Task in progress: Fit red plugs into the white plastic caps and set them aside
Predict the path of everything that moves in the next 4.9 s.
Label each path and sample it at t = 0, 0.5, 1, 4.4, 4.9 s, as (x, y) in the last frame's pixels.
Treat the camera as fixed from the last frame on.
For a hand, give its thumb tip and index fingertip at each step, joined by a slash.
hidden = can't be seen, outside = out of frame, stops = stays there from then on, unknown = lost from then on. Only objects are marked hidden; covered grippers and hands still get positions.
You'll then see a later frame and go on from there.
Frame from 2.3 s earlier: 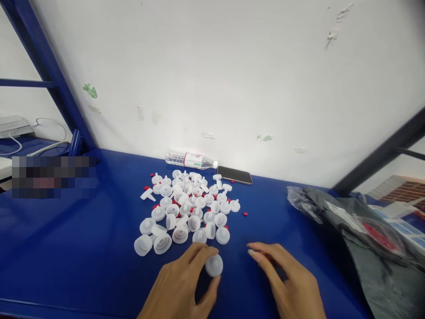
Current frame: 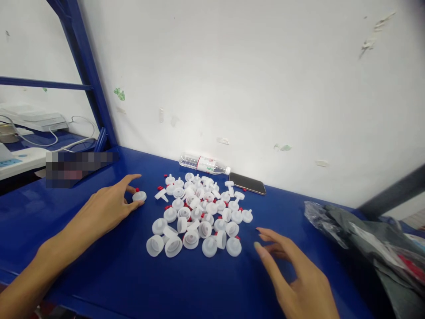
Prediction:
white plastic spout cap: (139, 197) (119, 191) stops
white plastic spout cap: (234, 247) (217, 281) hidden (137, 198) (129, 194)
small red plug: (137, 190) (118, 182) stops
left hand: (142, 196)/(140, 177) (207, 282)/(211, 235) unknown
right hand: (260, 248)/(259, 230) (234, 273)/(229, 274) (261, 226)/(258, 226) unknown

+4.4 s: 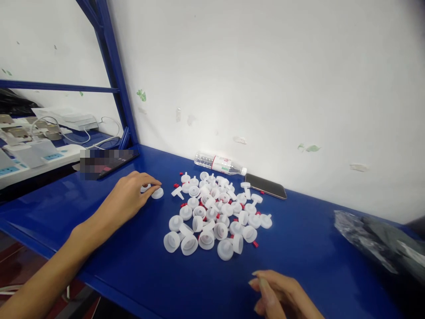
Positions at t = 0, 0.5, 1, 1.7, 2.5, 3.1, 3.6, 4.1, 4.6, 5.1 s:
white plastic spout cap: (172, 242) (172, 242) (172, 242) (178, 230) (206, 237) (195, 223) (157, 197) (155, 196) (156, 196) (157, 199)
small red plug: (255, 244) (255, 244) (255, 244) (241, 238) (216, 229) (206, 214) (168, 192) (165, 193) (155, 189) (155, 192)
left hand: (161, 185)/(162, 186) (152, 180)/(154, 174) (178, 241)/(175, 225) (185, 235)/(187, 222) (208, 252)/(218, 220) (199, 232)/(206, 209) (165, 199)/(162, 185) (162, 200)/(149, 190) (160, 201)/(147, 191) (177, 219)/(176, 210)

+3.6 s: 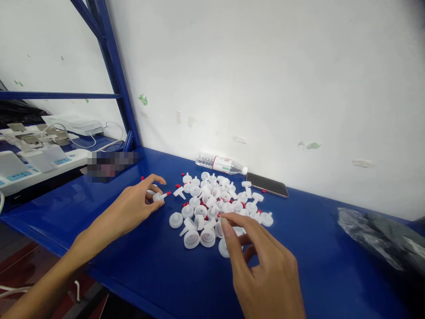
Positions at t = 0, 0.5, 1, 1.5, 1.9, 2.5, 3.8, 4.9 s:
white plastic spout cap: (176, 220) (176, 220) (176, 220) (177, 221) (177, 208) (177, 216) (191, 239) (202, 241)
white plastic spout cap: (238, 242) (238, 242) (238, 242) (238, 242) (238, 242) (261, 240) hidden hidden
small red plug: (169, 193) (166, 194) (157, 190) stops
small red plug: hidden hidden hidden hidden hidden hidden (245, 245) (216, 235)
left hand: (166, 199)/(164, 186) (164, 201)/(151, 192) (162, 202)/(149, 193) (178, 219)/(178, 211) (179, 209)/(171, 211) (186, 215)/(184, 212) (206, 257)/(201, 234) (219, 259)/(218, 235)
right hand: (231, 225)/(219, 221) (228, 228)/(217, 228) (228, 229)/(218, 228) (233, 236)/(223, 232) (253, 236)/(246, 237) (263, 242)/(245, 234) (254, 249)/(238, 242) (222, 239)/(213, 237)

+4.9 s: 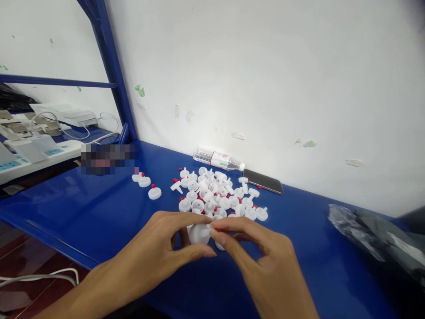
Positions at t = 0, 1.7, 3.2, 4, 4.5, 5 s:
white plastic spout cap: (199, 233) (132, 198) (143, 205) stops
white plastic spout cap: hidden (282, 248) (251, 244) (227, 257) (226, 256) (211, 235)
small red plug: (213, 227) (139, 189) (134, 191) stops
left hand: (215, 250)/(215, 228) (145, 195)/(140, 189) (189, 235)/(196, 217) (177, 214)/(182, 205) (181, 200)/(182, 201) (199, 227)/(198, 224)
right hand: (219, 231)/(210, 229) (316, 221)/(298, 230) (247, 251)/(241, 238) (227, 263)/(215, 241) (224, 266)/(213, 244) (205, 243)/(203, 215)

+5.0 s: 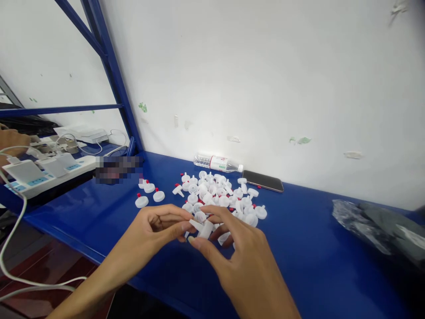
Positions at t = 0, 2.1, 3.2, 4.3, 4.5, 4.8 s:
white plastic spout cap: (205, 229) (144, 201) stops
white plastic spout cap: hidden (225, 238) (224, 237) outside outside outside
left hand: (194, 222)/(195, 221) (149, 200)/(156, 198) (206, 252)/(220, 239) (210, 251)/(212, 251) (211, 251)/(213, 250) (207, 249)/(213, 244)

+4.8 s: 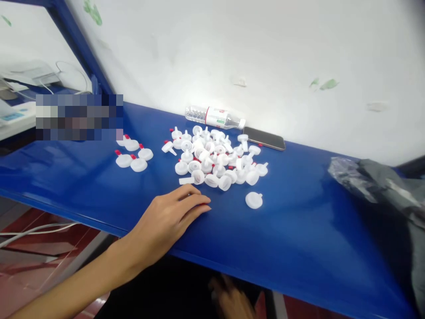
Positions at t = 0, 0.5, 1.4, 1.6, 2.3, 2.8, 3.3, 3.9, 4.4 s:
white plastic spout cap: (225, 283) (228, 253) (204, 231) (154, 177) (149, 175) (142, 174) stops
white plastic spout cap: (254, 200) (254, 200) (254, 200) (254, 200) (241, 206) (230, 210) (208, 214) (203, 220) (150, 185)
small red plug: hidden hidden (197, 216) (179, 198) (147, 168) (143, 168) stops
small red plug: hidden hidden hidden (199, 199) (199, 199) (200, 200) (203, 202) (204, 209) (149, 177)
left hand: (205, 206)/(212, 201) (206, 200)/(207, 205) (198, 216)/(201, 211) (159, 174)/(159, 175) (155, 170)/(153, 159) (196, 200)/(202, 198) (209, 202)/(211, 205) (203, 209)/(211, 211) (153, 176)/(156, 181)
right hand: (230, 294)/(209, 286) (225, 246)/(221, 248) (207, 232)/(206, 222) (245, 200)/(245, 188) (246, 209)/(239, 204) (233, 211)/(224, 203) (212, 216)/(203, 176) (210, 219)/(196, 178) (231, 192)/(222, 176)

